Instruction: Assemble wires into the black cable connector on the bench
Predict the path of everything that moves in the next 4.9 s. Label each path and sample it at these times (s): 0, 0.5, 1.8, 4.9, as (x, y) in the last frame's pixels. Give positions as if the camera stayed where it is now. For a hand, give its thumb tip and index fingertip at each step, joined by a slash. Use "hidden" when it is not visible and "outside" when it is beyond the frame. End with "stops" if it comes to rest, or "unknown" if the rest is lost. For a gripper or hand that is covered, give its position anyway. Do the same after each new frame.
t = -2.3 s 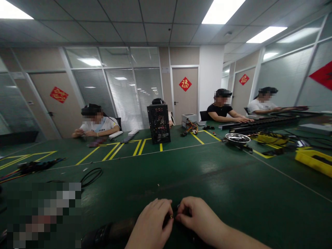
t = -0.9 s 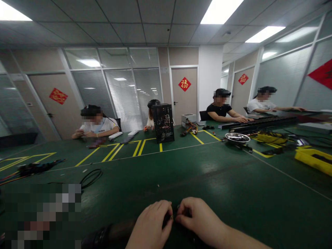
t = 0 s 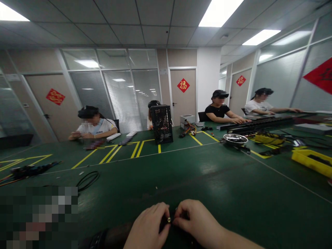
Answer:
left hand: (163, 228)/(168, 220) (165, 224)/(170, 221) (165, 226)/(170, 222) (178, 232)/(183, 211)
right hand: (178, 223)/(177, 222) (178, 221)/(178, 221) (177, 219)/(170, 211) unknown

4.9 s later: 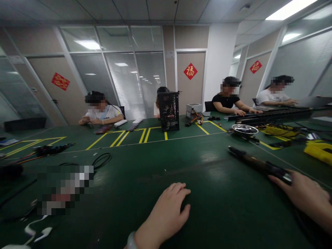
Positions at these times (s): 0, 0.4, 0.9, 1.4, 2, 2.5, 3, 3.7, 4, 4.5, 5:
black cylindrical electric screwdriver: hidden (161, 181) (149, 190) (150, 191) (149, 199) (144, 199) (144, 203) stops
black cable with gold-tipped connector: hidden hidden hidden (191, 199) (182, 201) (183, 191) (184, 190) (185, 189) (184, 195) stops
left hand: (188, 207)/(192, 191) (186, 191)/(182, 172) (175, 182)/(172, 171) (176, 187)/(174, 177) (180, 200)/(184, 189) (174, 196)/(177, 192) (177, 201)/(180, 196) (180, 199)/(179, 196) (181, 200)/(182, 197) stops

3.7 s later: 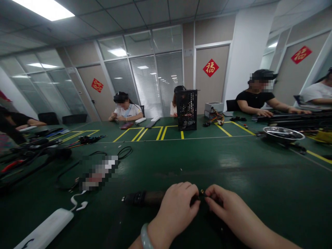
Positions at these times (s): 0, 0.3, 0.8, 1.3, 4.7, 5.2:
black cable with gold-tipped connector: (203, 192) (202, 199) (201, 200) stops

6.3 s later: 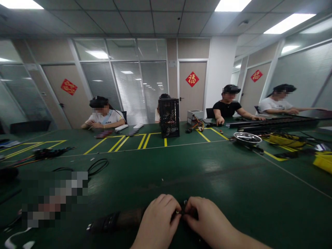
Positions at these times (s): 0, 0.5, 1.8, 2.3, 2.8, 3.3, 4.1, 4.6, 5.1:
left hand: (175, 215)/(180, 213) (175, 212)/(179, 209) (175, 215)/(180, 209) (173, 215)/(178, 213) (171, 214)/(176, 206) (173, 214)/(179, 212) (174, 213)/(179, 211) (174, 214)/(178, 211) (173, 214)/(176, 209)

